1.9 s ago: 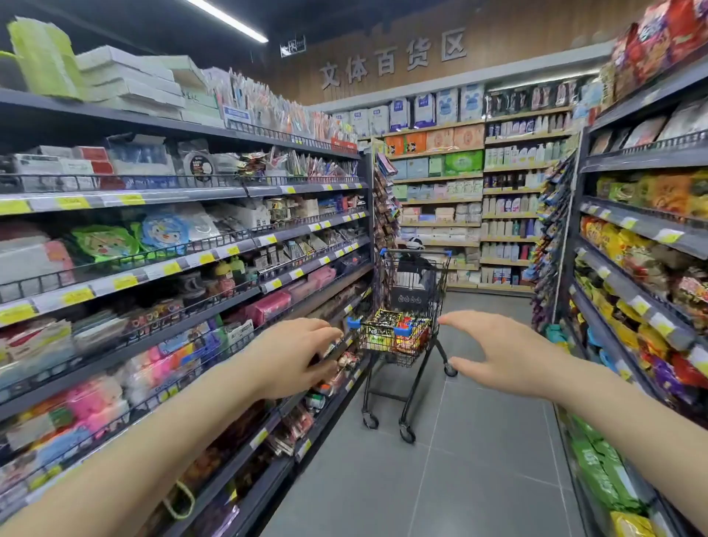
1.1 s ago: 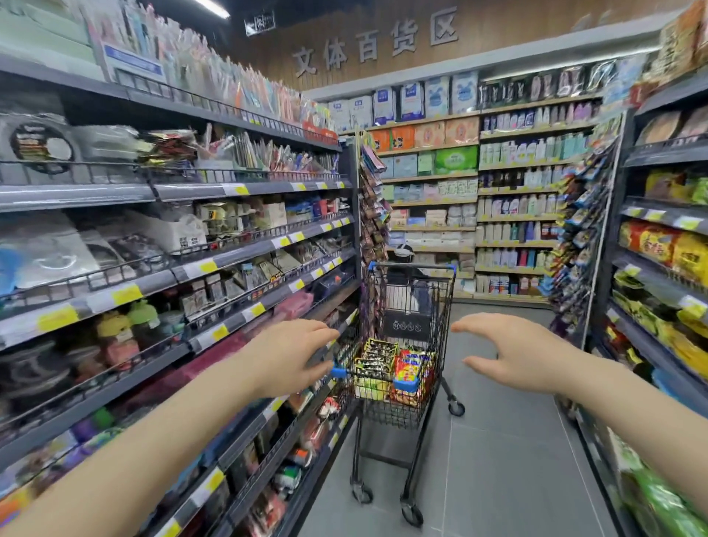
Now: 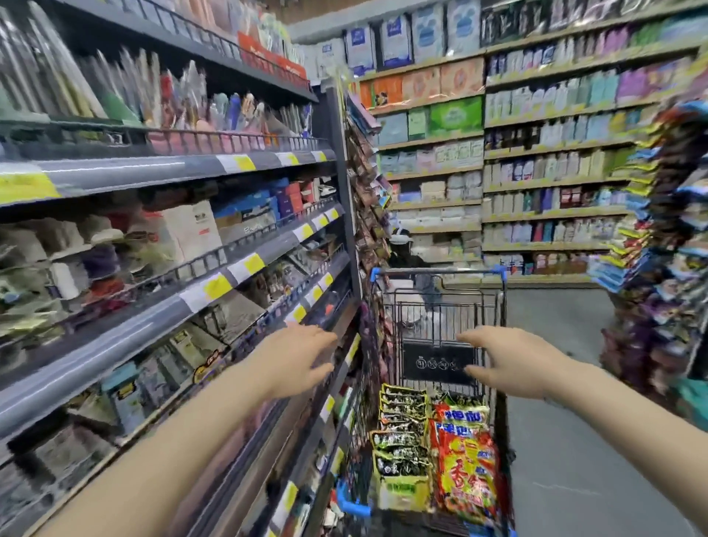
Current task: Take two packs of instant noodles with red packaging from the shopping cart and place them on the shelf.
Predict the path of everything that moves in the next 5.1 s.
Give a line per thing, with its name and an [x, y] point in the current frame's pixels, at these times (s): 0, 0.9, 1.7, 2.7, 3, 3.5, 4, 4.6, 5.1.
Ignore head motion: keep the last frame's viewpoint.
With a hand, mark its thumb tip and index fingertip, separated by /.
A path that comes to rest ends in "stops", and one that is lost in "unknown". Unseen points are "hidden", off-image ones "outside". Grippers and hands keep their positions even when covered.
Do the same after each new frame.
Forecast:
red noodle pack with yellow center: [467, 473] [467, 473] [463, 485] [458, 431] [482, 402] [493, 400] [495, 395] [520, 341] outside
red noodle pack with yellow center: hidden [447, 406] [447, 406] [447, 406] [458, 437] [465, 453] [464, 438] [449, 331] [589, 306]
left hand: [338, 359]/[340, 330] [398, 384]/[404, 371] [388, 432]/[385, 435] [417, 429]/[421, 419] [449, 446]/[446, 433] [454, 465]/[447, 456] [461, 450]/[457, 438] [442, 332]/[440, 335] [561, 289]/[568, 294]
right hand: [460, 363]/[450, 327] [453, 396]/[457, 379] [464, 485]/[496, 479] [461, 424]/[473, 419] [486, 396]/[497, 396] [499, 395]/[513, 398] [505, 393]/[514, 392] [530, 334]/[550, 334] outside

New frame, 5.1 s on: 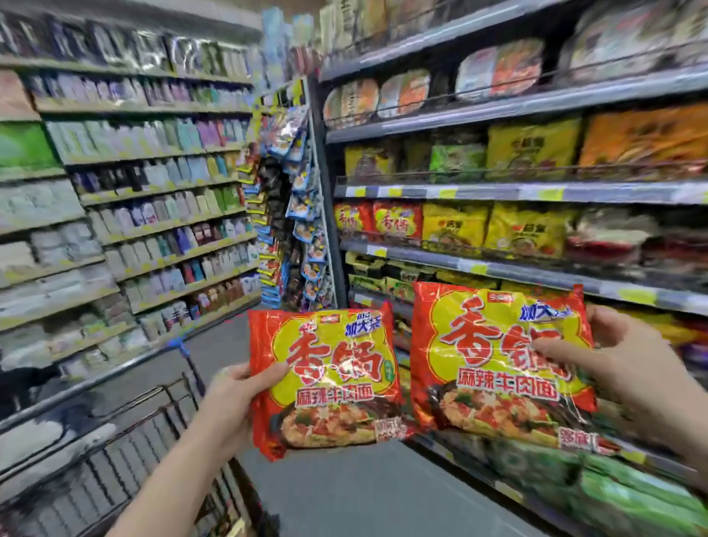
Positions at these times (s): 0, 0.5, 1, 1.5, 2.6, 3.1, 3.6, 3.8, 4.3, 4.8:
red noodle pack with yellow center: [503, 364] outside hidden hidden hidden outside outside outside outside outside
red noodle pack with yellow center: [329, 378] outside outside hidden outside outside outside outside outside outside
left hand: [289, 372]/[294, 369] outside outside unknown

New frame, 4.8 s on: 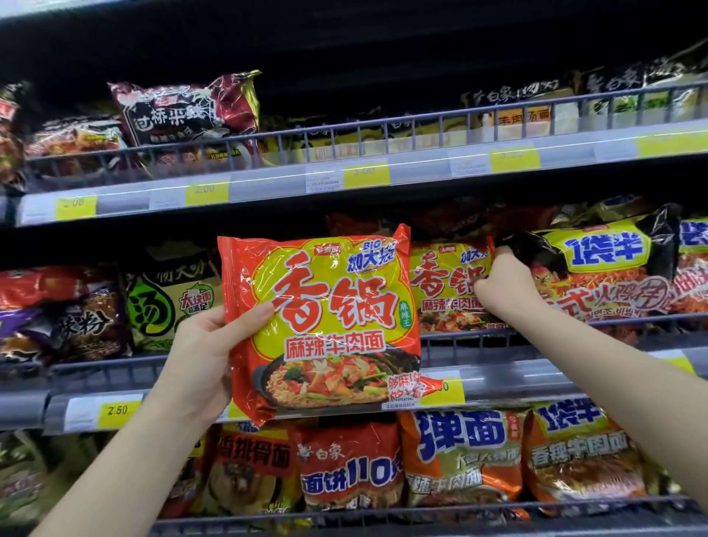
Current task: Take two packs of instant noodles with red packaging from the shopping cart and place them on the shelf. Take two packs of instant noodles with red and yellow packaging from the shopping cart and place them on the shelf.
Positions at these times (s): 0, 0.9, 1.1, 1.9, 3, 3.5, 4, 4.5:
red noodle pack with yellow center: [321, 323] [349, 313] [361, 311] [452, 263] [452, 292] [445, 290] [445, 290] hidden
left hand: [282, 326]/[283, 305] [302, 299]/[307, 293] [316, 300]/[320, 294] [340, 394]/[338, 325] [336, 389]/[338, 326] [340, 390]/[338, 325] [292, 355]/[297, 302] outside/[26, 241]
right hand: [477, 278]/[492, 255] [429, 244]/[428, 277] [409, 287]/[402, 296] [482, 262]/[485, 251] [500, 290]/[510, 292] [447, 310]/[445, 255] [311, 330]/[301, 308] [144, 256]/[141, 265]

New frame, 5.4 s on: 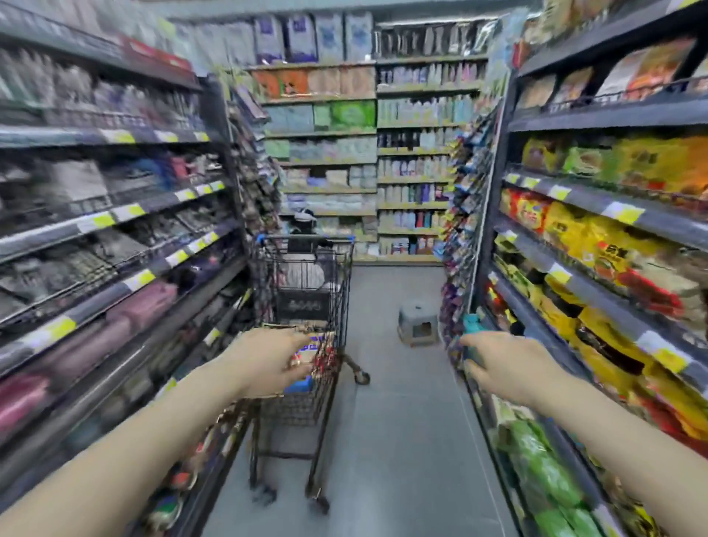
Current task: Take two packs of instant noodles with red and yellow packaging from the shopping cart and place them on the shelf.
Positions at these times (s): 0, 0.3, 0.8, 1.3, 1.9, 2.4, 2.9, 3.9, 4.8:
red and gold noodle pack with blue lettering: [308, 357] [308, 357] [308, 357] [308, 357] [308, 357] [307, 356] [310, 361] [316, 299] [323, 296]
red and gold noodle pack with blue lettering: [311, 342] [311, 342] [311, 342] [311, 342] [311, 342] [311, 342] [311, 342] [313, 347] [318, 364]
left hand: [316, 361]/[313, 336] [211, 322]/[215, 304] [211, 277]/[203, 274] [227, 249]/[231, 246] [261, 301]/[266, 299] [256, 326]/[253, 331] [257, 327]/[255, 332] [299, 333]/[299, 335] [311, 352]/[309, 353]
right hand: [465, 352]/[459, 340] [334, 301]/[330, 289] [283, 264]/[282, 261] [277, 235]/[275, 230] [303, 308]/[306, 307] [313, 357]/[324, 352] [308, 363]/[321, 362] [320, 298]/[326, 296] [328, 295]/[333, 292]

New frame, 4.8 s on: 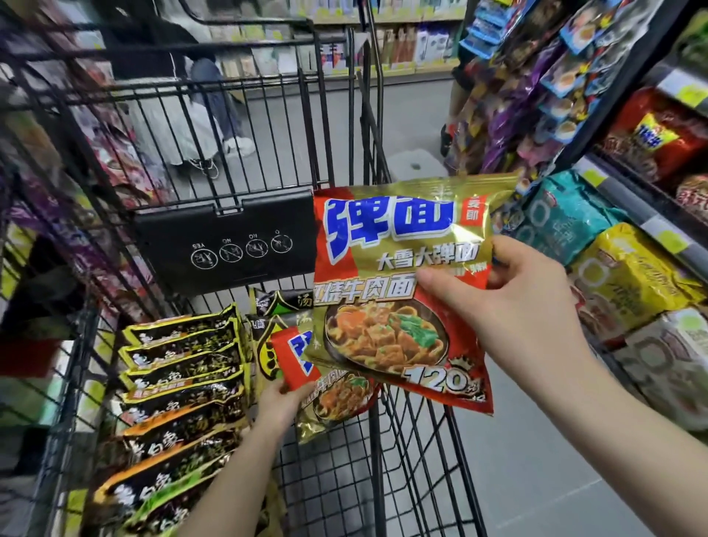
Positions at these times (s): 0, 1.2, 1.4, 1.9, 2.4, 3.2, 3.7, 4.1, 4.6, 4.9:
red and gold noodle pack with blue lettering: [324, 379] outside hidden hidden hidden hidden hidden hidden hidden hidden

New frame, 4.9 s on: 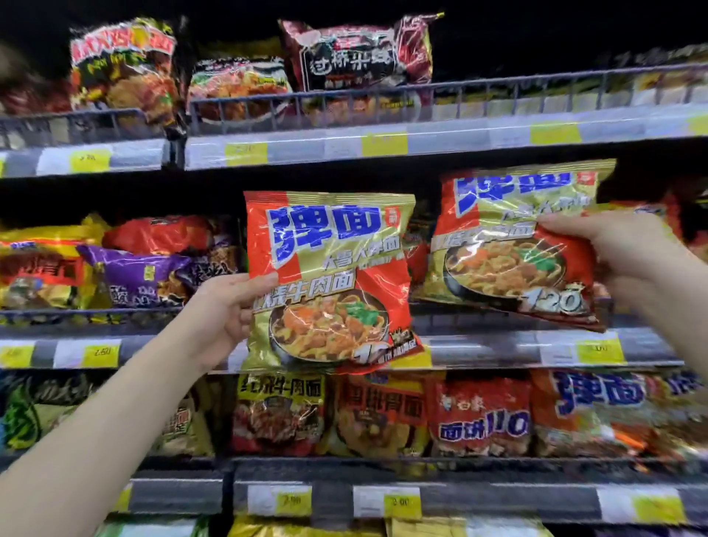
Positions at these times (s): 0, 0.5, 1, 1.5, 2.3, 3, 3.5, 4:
red and gold noodle pack with blue lettering: [514, 244] [472, 242] [474, 253] [473, 256] [474, 255] [484, 245] stops
red and gold noodle pack with blue lettering: [330, 281] [321, 282] [331, 283] [335, 284] [340, 281] [359, 268] [400, 227] [392, 256]
left hand: [290, 286]/[291, 286] [277, 290]/[282, 282] [291, 292]/[297, 287] [287, 287]/[296, 284] [293, 280]/[299, 280] [305, 254]/[315, 273] [300, 305]/[305, 283] [299, 311]/[304, 290]
right hand: [529, 224]/[544, 227] [463, 229]/[490, 223] [479, 246]/[506, 237] [501, 253]/[513, 233] [481, 228]/[497, 235] [382, 263]/[388, 268] [413, 223]/[426, 227] [399, 256]/[424, 247]

